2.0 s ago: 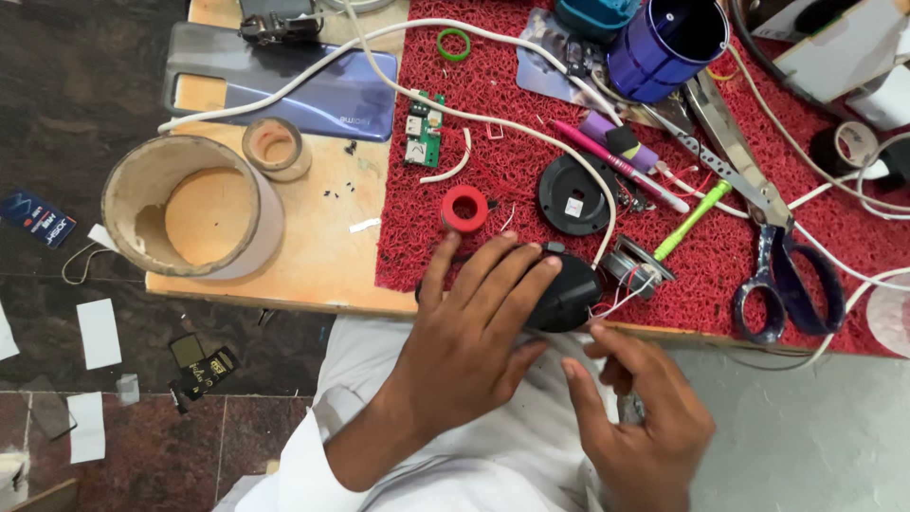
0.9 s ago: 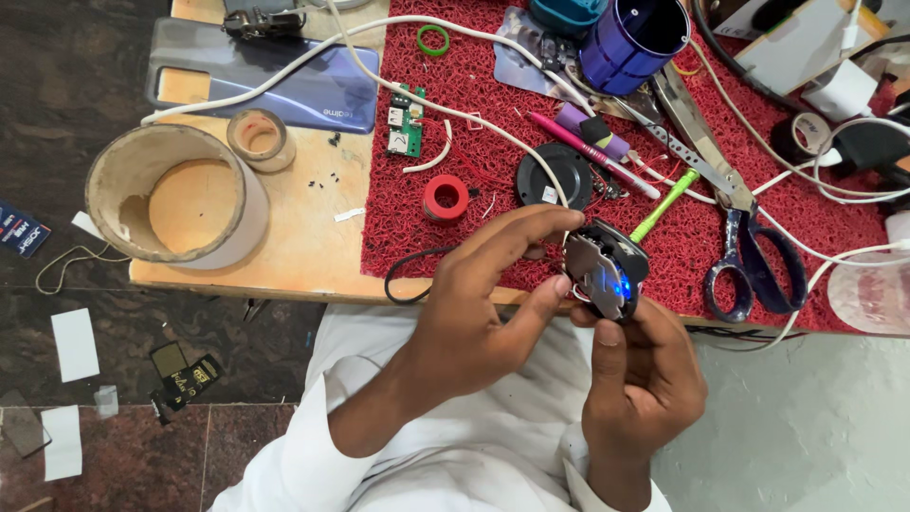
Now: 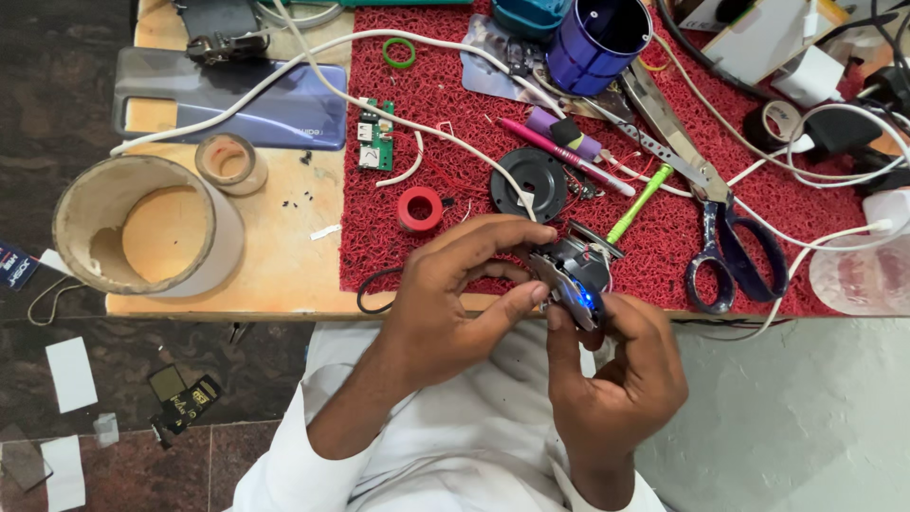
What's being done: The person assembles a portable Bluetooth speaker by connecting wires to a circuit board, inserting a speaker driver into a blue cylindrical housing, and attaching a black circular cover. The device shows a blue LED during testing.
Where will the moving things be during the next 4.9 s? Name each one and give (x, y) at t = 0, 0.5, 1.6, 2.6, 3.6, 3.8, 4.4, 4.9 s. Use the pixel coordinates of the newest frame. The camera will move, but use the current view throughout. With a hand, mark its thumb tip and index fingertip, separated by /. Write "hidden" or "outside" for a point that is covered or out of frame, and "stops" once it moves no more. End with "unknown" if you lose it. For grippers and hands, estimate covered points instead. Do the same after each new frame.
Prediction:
black speaker base with circuit board and blue LED: (572, 282) (569, 286) (563, 290) (562, 292) stops
left hand: (534, 290)/(549, 230) (536, 301)/(548, 236) stops
right hand: (553, 310)/(595, 296) (558, 311)/(594, 296) (552, 315)/(590, 298) (549, 321)/(587, 302) (564, 330)/(601, 304) stops

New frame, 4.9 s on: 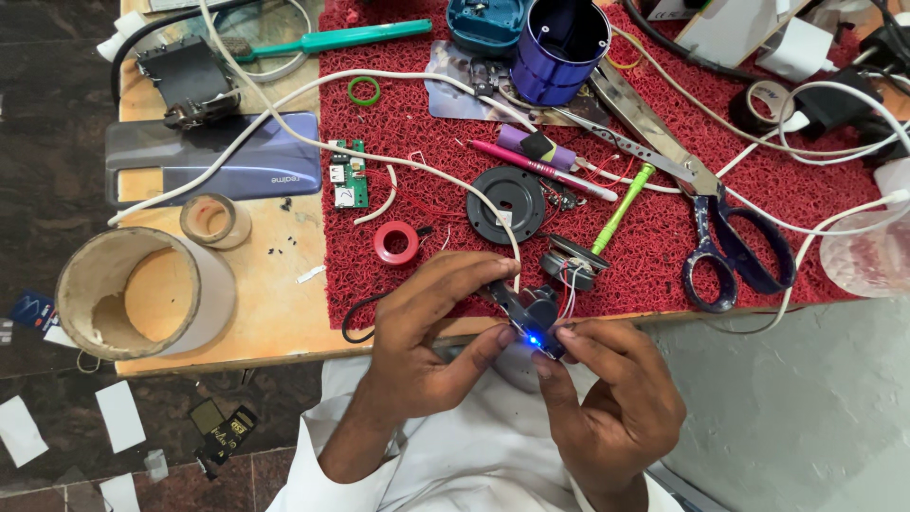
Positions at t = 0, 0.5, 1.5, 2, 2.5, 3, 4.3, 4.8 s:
black speaker base with circuit board and blue LED: (529, 317) (528, 316) (516, 335) (525, 316) (538, 303) (544, 287) (526, 274) (527, 274)
round speaker driver: (573, 263) (573, 263) (593, 304) (616, 245) (616, 245) (607, 246) (591, 246) (600, 247)
left hand: (511, 334)/(504, 265) (506, 332)/(505, 264) (479, 342)/(484, 311) (498, 331)/(490, 274) (524, 320)/(511, 251) (521, 302)/(517, 237) (510, 290)/(496, 227) (510, 291)/(500, 228)
right hand: (538, 354)/(569, 333) (596, 305)/(635, 255) (585, 362)/(620, 327) (657, 281)/(688, 238) (646, 257)/(641, 208) (642, 246)/(631, 210) (598, 238)/(583, 187) (671, 255)/(680, 227)

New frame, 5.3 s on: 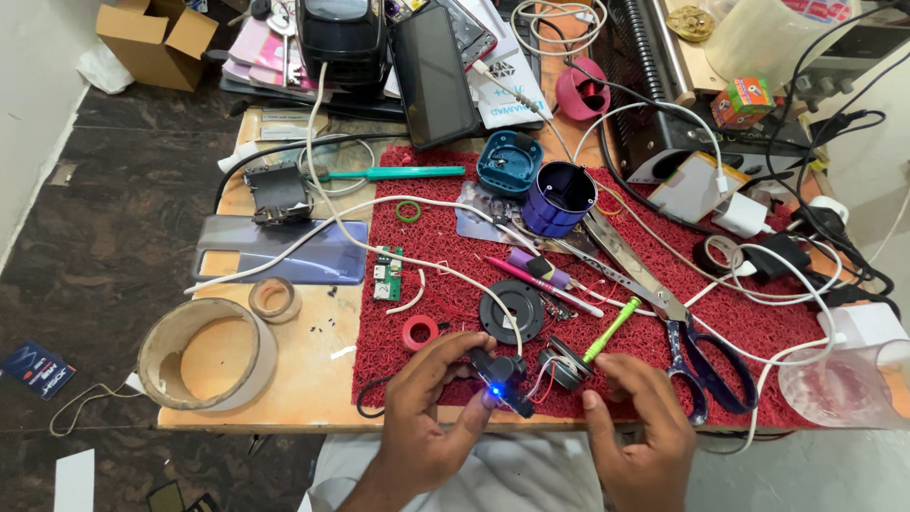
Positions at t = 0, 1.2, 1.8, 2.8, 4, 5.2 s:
black speaker base with circuit board and blue LED: (502, 380) (504, 377) (499, 373) (498, 373) (523, 381) (529, 390)
round speaker driver: (566, 364) (566, 364) (566, 364) (562, 365) (636, 385) (628, 362)
lime green screwdriver: (611, 329) (611, 329) (651, 366) (705, 352) stops
left hand: (487, 395)/(480, 337) (487, 390)/(481, 332) (484, 389)/(477, 327) (482, 384)/(476, 326) (502, 400)/(499, 344) (497, 413)/(523, 364)
right hand: (589, 393)/(605, 360) (604, 381)/(593, 334) (604, 388)/(593, 352) (564, 401)/(592, 325) (614, 405)/(681, 345) (605, 377)/(672, 332)

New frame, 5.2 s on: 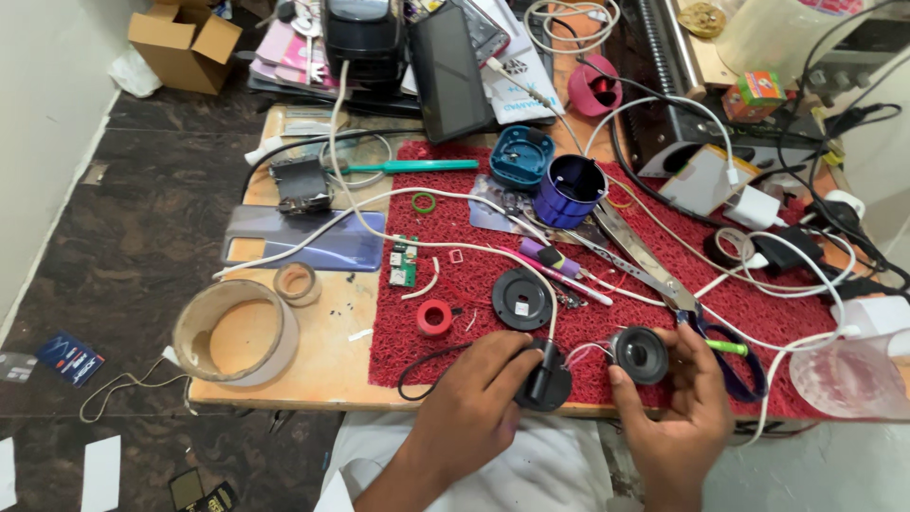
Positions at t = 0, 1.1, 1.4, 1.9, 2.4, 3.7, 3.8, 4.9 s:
black speaker base with circuit board and blue LED: (540, 378) (539, 381) (538, 381) (539, 379) (538, 377) (538, 381) (538, 382) (522, 365)
round speaker driver: (638, 356) (628, 350) (624, 350) (622, 348) (621, 349) (619, 347) (619, 347) (643, 343)
left hand: (508, 401)/(535, 352) (529, 422)/(538, 353) (528, 422)/(538, 353) (527, 420)/(538, 351) (528, 418)/(535, 350) (525, 423)/(538, 354) (527, 423)/(538, 354) (513, 393)/(509, 337)
right hand: (615, 370)/(682, 326) (606, 364)/(676, 323) (603, 362)/(672, 321) (601, 362)/(669, 321) (600, 361)/(668, 323) (595, 362)/(662, 321) (593, 364)/(663, 319) (624, 361)/(694, 298)

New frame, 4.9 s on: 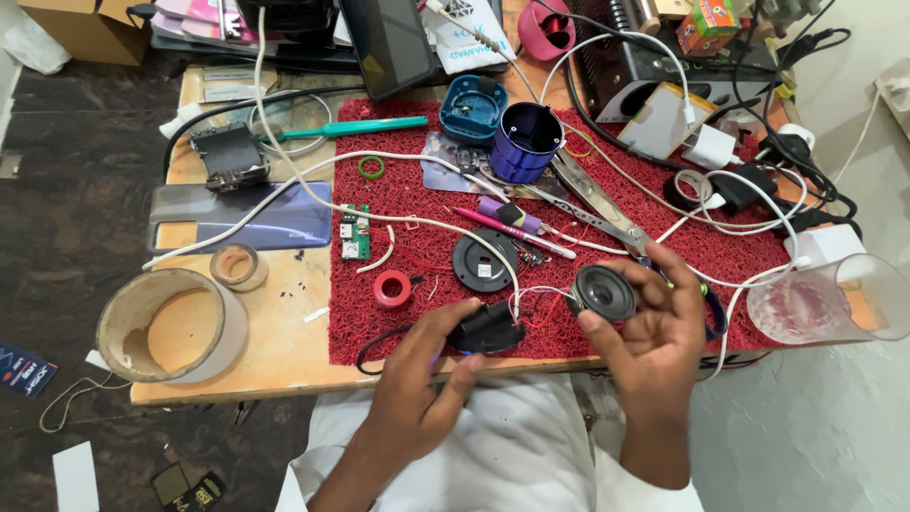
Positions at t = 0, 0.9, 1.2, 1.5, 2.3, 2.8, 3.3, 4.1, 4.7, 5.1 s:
black speaker base with circuit board and blue LED: (486, 330) (435, 265) (445, 269) (485, 281) (503, 316) stops
round speaker driver: (603, 294) (565, 203) (563, 202) (585, 211) (590, 228) (574, 229) (542, 268) (472, 272) (449, 270) (438, 257)
blue cylindrical speaker housing: (526, 142) (526, 142) (526, 142) (526, 142) (542, 133) (512, 167) (447, 249) (447, 267) (437, 268) (428, 260)
left hand: (477, 359)/(469, 303) (460, 286)/(437, 222) (483, 309)/(447, 233) (517, 325)/(485, 253) (540, 171)/(532, 49) (499, 224)/(509, 96) (443, 289)/(423, 202) (448, 307)/(432, 218) (442, 314)/(425, 220) (442, 310)/(441, 267)
right hand: (587, 315)/(651, 244) (552, 233)/(616, 174) (551, 232)/(603, 192) (581, 240)/(615, 204) (579, 256)/(625, 220) (565, 259)/(610, 216) (535, 309)/(566, 245) (473, 310)/(480, 252) (448, 307)/(448, 257) (454, 306)/(472, 255)

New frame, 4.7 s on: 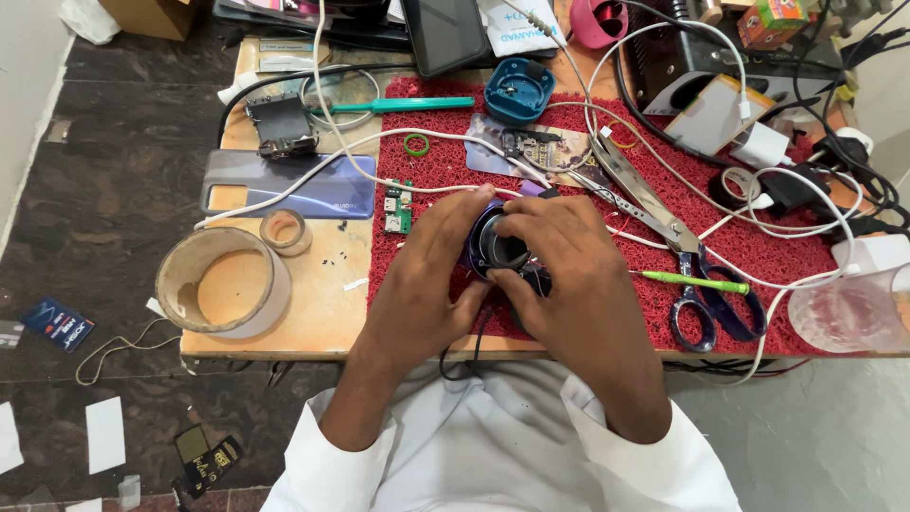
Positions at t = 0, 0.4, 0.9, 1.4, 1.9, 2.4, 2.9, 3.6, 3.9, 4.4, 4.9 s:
black speaker base with circuit board and blue LED: (530, 294) (530, 294) (530, 294) (530, 294) (543, 301) (536, 288) (536, 272) (540, 262) (536, 259) (525, 267) (530, 290)
round speaker driver: (502, 242) (492, 231) (485, 239) (484, 238) (490, 232) (490, 228) (480, 230) (483, 230) (473, 232) stops
left hand: (488, 287)/(486, 190) (488, 283)/(495, 239) (484, 286)/(480, 226) (487, 287)/(489, 219) (474, 250)/(469, 229) (468, 251)/(463, 225) (459, 251)/(462, 231) (471, 241)/(461, 225) (466, 267)/(462, 238) (539, 326)/(468, 258) (472, 367)/(438, 287)
right hand: (497, 279)/(504, 228) (501, 280)/(525, 230) (539, 335)/(573, 293) (551, 359)/(598, 262) (545, 344)/(574, 266) (534, 335)/(572, 259) (534, 325)/(570, 246) (530, 312)/(564, 224) (527, 310)/(551, 220) (501, 296)/(525, 237) (486, 328)/(522, 252)

